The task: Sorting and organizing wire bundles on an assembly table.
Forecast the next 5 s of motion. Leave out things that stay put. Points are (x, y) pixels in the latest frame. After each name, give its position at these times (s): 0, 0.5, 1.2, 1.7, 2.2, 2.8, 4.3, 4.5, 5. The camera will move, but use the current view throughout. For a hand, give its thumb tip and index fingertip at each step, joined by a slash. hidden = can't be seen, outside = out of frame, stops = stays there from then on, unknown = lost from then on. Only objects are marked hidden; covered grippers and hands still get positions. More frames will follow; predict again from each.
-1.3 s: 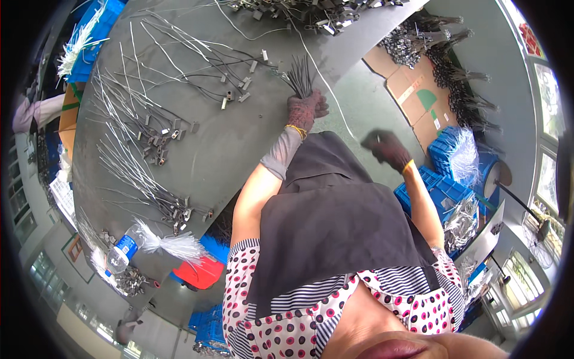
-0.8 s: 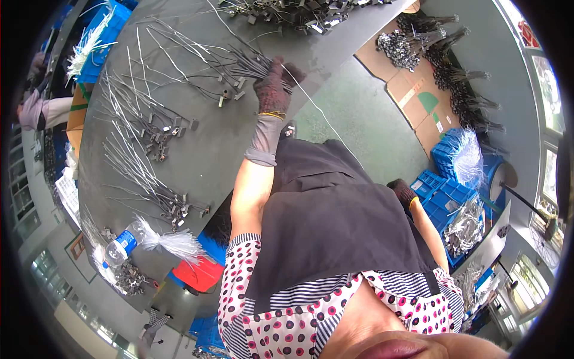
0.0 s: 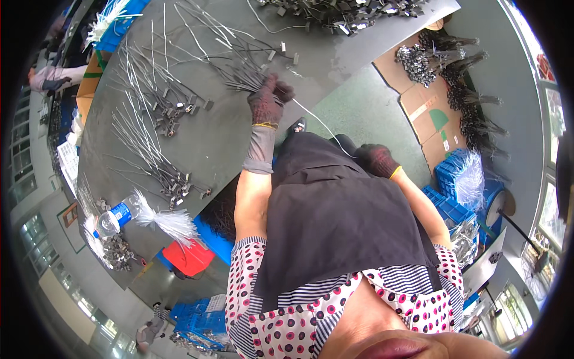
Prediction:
bunch of black sleeves: (251, 81) (241, 72) (260, 68) (218, 71) (269, 59) (268, 52) (269, 73) (277, 70) (231, 62)
white wire with metal terminal: (294, 101) (287, 92) (230, 34) hidden hidden hidden hidden hidden hidden
white wire with metal terminal: (257, 18) (257, 18) (257, 18) (254, 11) (284, 23) (318, 76) (298, 83) (267, 30) (267, 72)
left hand: (271, 76)/(278, 78) (261, 68)/(267, 68) (270, 65)/(275, 69) (231, 60)/(237, 63) (289, 59)/(296, 59) (285, 48)/(291, 47) (288, 73)/(295, 74) (296, 69)/(303, 70) (250, 49)/(257, 58)
right hand: (356, 160)/(357, 154) (344, 147)/(342, 147) (282, 66)/(286, 77) (292, 39)/(293, 29) (332, 76)/(330, 79) (383, 179)/(382, 184) (349, 126)/(354, 130) (320, 94)/(322, 101) (316, 89)/(312, 97)

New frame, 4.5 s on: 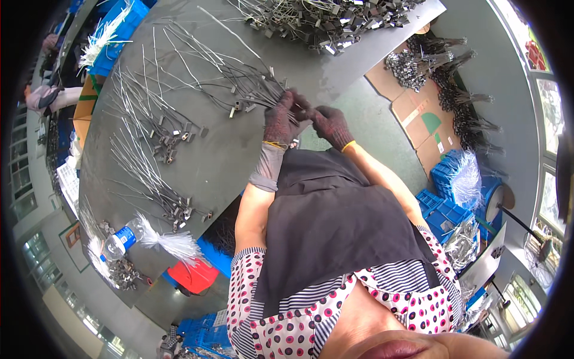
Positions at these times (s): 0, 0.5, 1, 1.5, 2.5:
bunch of black sleeves: (266, 95) (221, 90) (251, 83) (272, 145) (302, 74)
white wire with metal terminal: (254, 56) (257, 98) (216, 53) hidden hidden
left hand: (284, 94)/(292, 93) (239, 76)/(246, 84) (266, 84)/(262, 88) (281, 160)/(288, 159) (325, 88)/(324, 82)
right hand: (310, 116)/(313, 122) (306, 111)/(302, 119) (273, 76)/(280, 65) (281, 41)/(289, 32) (362, 181)/(360, 181)

